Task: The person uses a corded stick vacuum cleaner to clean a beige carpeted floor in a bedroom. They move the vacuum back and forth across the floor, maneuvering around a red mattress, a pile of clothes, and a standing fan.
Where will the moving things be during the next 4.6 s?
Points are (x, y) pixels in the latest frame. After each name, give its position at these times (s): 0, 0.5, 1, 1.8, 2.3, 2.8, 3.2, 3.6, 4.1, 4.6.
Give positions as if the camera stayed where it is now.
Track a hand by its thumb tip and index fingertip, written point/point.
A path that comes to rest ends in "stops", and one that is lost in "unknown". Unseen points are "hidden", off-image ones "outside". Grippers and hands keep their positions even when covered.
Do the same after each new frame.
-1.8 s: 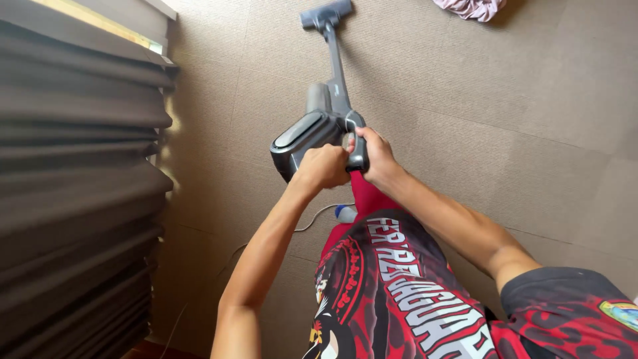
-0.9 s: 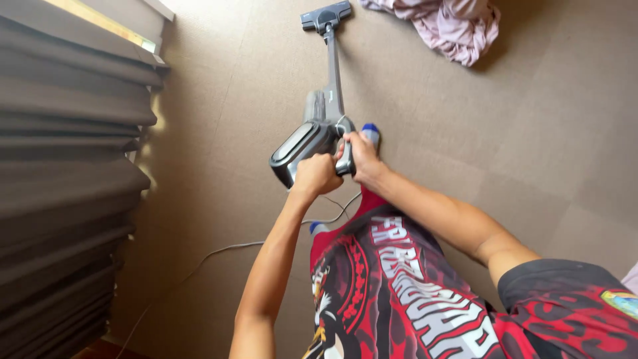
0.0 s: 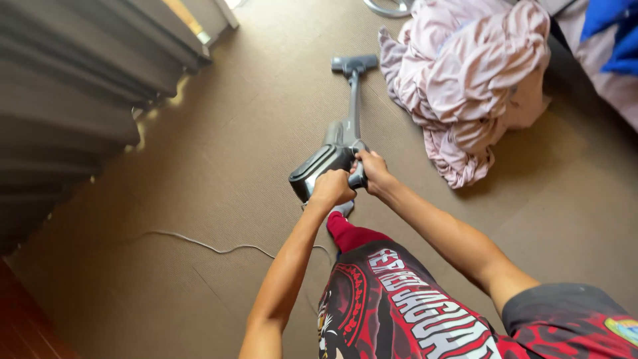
gray corded stick vacuum cleaner: (339, 148) (378, 212) (353, 102) (377, 92) (388, 85) (314, 29) (320, 62) (359, 106) (322, 84) (279, 74)
left hand: (348, 192)/(346, 186) (415, 250)/(403, 245) (383, 137)/(379, 137) (417, 117)/(407, 119) (442, 97)/(430, 106) (356, 42)/(351, 50) (355, 85)/(351, 89) (405, 126)/(397, 130) (362, 99)/(356, 108) (313, 100)/(311, 104)
right hand: (357, 154)/(359, 155) (406, 211)/(410, 214) (377, 105)/(382, 105) (395, 87)/(399, 86) (408, 76)/(413, 73) (333, 19)/(337, 18) (339, 60)/(343, 58) (381, 102)/(384, 100) (342, 79)/(348, 78) (302, 71)/(308, 70)

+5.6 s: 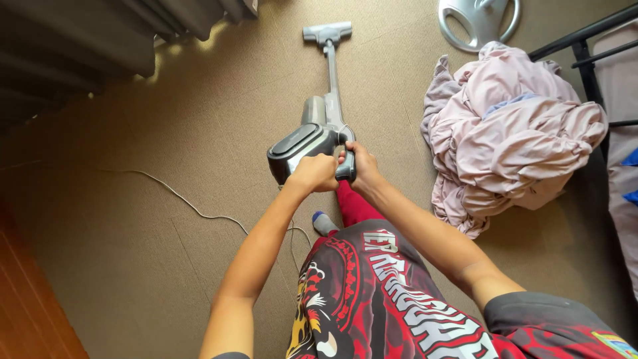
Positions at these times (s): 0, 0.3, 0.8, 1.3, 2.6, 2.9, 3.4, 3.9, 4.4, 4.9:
gray corded stick vacuum cleaner: (324, 126) (322, 93) (321, 129) (321, 116) (280, 59) outside outside outside outside outside
left hand: (332, 182)/(328, 176) (325, 150)/(321, 145) (322, 179)/(320, 174) (322, 168)/(322, 163) (260, 110)/(249, 110) (301, 53)/(299, 52) outside outside outside outside
right hand: (348, 143)/(350, 150) (341, 110)/(342, 117) (344, 144)/(344, 149) (344, 132)/(344, 138) (298, 85)/(296, 95) (338, 28)/(334, 38) outside outside/(281, 4) outside outside

